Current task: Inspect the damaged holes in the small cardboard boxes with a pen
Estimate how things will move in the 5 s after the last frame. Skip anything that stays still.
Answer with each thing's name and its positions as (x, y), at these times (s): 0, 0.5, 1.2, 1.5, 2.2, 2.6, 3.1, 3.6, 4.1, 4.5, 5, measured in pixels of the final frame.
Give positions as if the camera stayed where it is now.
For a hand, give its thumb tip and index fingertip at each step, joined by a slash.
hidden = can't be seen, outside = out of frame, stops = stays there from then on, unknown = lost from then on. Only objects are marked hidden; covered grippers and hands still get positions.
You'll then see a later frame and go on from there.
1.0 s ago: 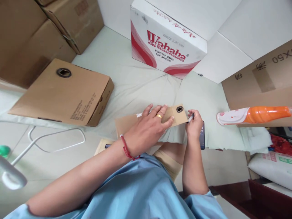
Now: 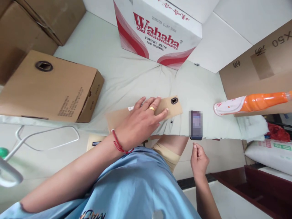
narrow taped cardboard box with white label: (145, 116) (145, 115) (145, 115) (144, 115) (145, 116) (145, 115) (146, 116) (145, 113) (145, 116) (145, 108) (146, 106)
black smartphone: (196, 125) (196, 125) (196, 125) (196, 125) (196, 125) (196, 125) (196, 125) (196, 124) (196, 127) (199, 126) (191, 123)
left hand: (156, 121)/(166, 112) (156, 121)/(166, 112) (157, 121)/(166, 112) (158, 121)/(166, 112) (157, 122)/(166, 112) (156, 122)/(166, 111) (156, 122)/(166, 112) (157, 123)/(167, 108) (129, 130)/(122, 102) (120, 117)/(127, 94) (121, 117)/(128, 95)
right hand: (195, 146)/(192, 147) (195, 145)/(197, 139) (197, 143)/(198, 136) (191, 138)/(192, 129) (201, 141)/(200, 138) (197, 143)/(196, 139) (200, 140)/(200, 136) (189, 130)/(202, 127) (188, 131)/(199, 128) (186, 131)/(201, 123) (173, 127)/(192, 117)

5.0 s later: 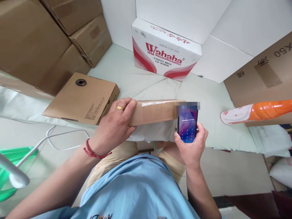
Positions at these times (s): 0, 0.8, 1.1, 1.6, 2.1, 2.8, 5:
narrow taped cardboard box with white label: (152, 113) (147, 113) (145, 110) (155, 113) (159, 115) (152, 115) (222, 91)
black smartphone: (188, 123) (188, 125) (198, 127) (203, 130) (190, 124) (205, 128) (201, 132)
left hand: (131, 121)/(138, 102) (128, 123)/(132, 104) (125, 121)/(125, 102) (134, 123)/(136, 105) (136, 124)/(141, 107) (131, 126)/(134, 107) (104, 114)/(75, 93)
right hand: (177, 132)/(195, 123) (177, 134)/(195, 125) (190, 134)/(203, 130) (195, 134)/(207, 132) (181, 135)/(198, 124) (197, 133)/(211, 130) (223, 96)/(219, 97)

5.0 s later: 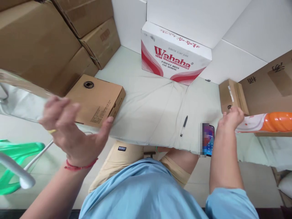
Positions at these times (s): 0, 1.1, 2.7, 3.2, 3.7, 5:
flat cardboard box with printed text: (94, 102) (143, 112) (152, 112) (157, 116) (159, 133) (155, 136)
left hand: (110, 119)/(84, 99) (127, 124)/(123, 115) (124, 113)/(130, 116) (131, 121)/(132, 112) (137, 145)/(143, 134) (130, 138)/(122, 128)
right hand: (233, 104)/(228, 104) (173, 117)/(171, 112) (165, 123)/(165, 123) (165, 125)/(167, 119) (196, 124)/(181, 127) (191, 135)/(177, 132)

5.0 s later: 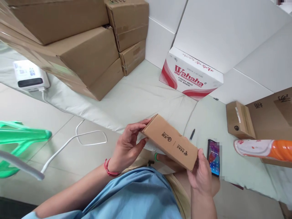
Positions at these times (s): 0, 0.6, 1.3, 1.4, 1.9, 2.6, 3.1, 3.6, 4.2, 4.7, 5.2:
flat cardboard box with printed text: (170, 142) (171, 144) (168, 126) stops
pen: (192, 135) (192, 135) (192, 134) (191, 134) (204, 135) (191, 121) (195, 122) (194, 122) (194, 122) (195, 123) (197, 124)
left hand: (147, 140)/(145, 129) (153, 150)/(153, 137) (157, 137)/(163, 139) (170, 135)/(174, 134) (175, 149)/(180, 132) stops
right hand: (202, 147)/(186, 142) (202, 146)/(193, 141) (190, 137)/(191, 142) (189, 137)/(189, 141) (206, 134)/(209, 127) (188, 115)/(187, 116) (189, 118)/(186, 120) (187, 118)/(185, 120) (187, 119)/(184, 121) (189, 121)/(185, 123) (192, 122)/(188, 123)

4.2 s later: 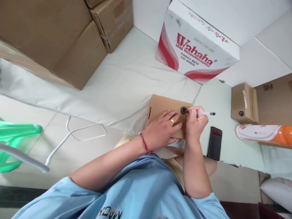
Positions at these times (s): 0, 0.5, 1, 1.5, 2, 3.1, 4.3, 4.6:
pen: (201, 113) (202, 113) (203, 114) (204, 114) (202, 112) (206, 116) (220, 127) (211, 141)
right hand: (192, 109)/(188, 111) (195, 111)/(189, 113) (197, 112)/(192, 113) (198, 111)/(194, 113) (197, 109)/(193, 111) (196, 107)/(192, 108) (206, 111)/(203, 109) (205, 133)/(204, 128)

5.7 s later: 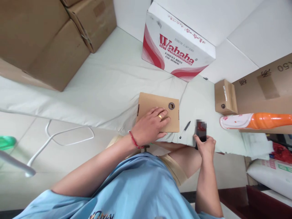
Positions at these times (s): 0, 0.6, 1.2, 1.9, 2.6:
black smartphone: (201, 133) (181, 123) (175, 121) (197, 132) (197, 133)
left hand: (166, 133)/(168, 120) (166, 132)/(168, 119) (165, 130)/(167, 120) (167, 134)/(167, 121) (143, 122)/(137, 108)
right hand: (195, 135)/(203, 135) (174, 127)/(186, 123) (167, 125)/(182, 120) (190, 133)/(201, 132) (169, 119)/(171, 113)

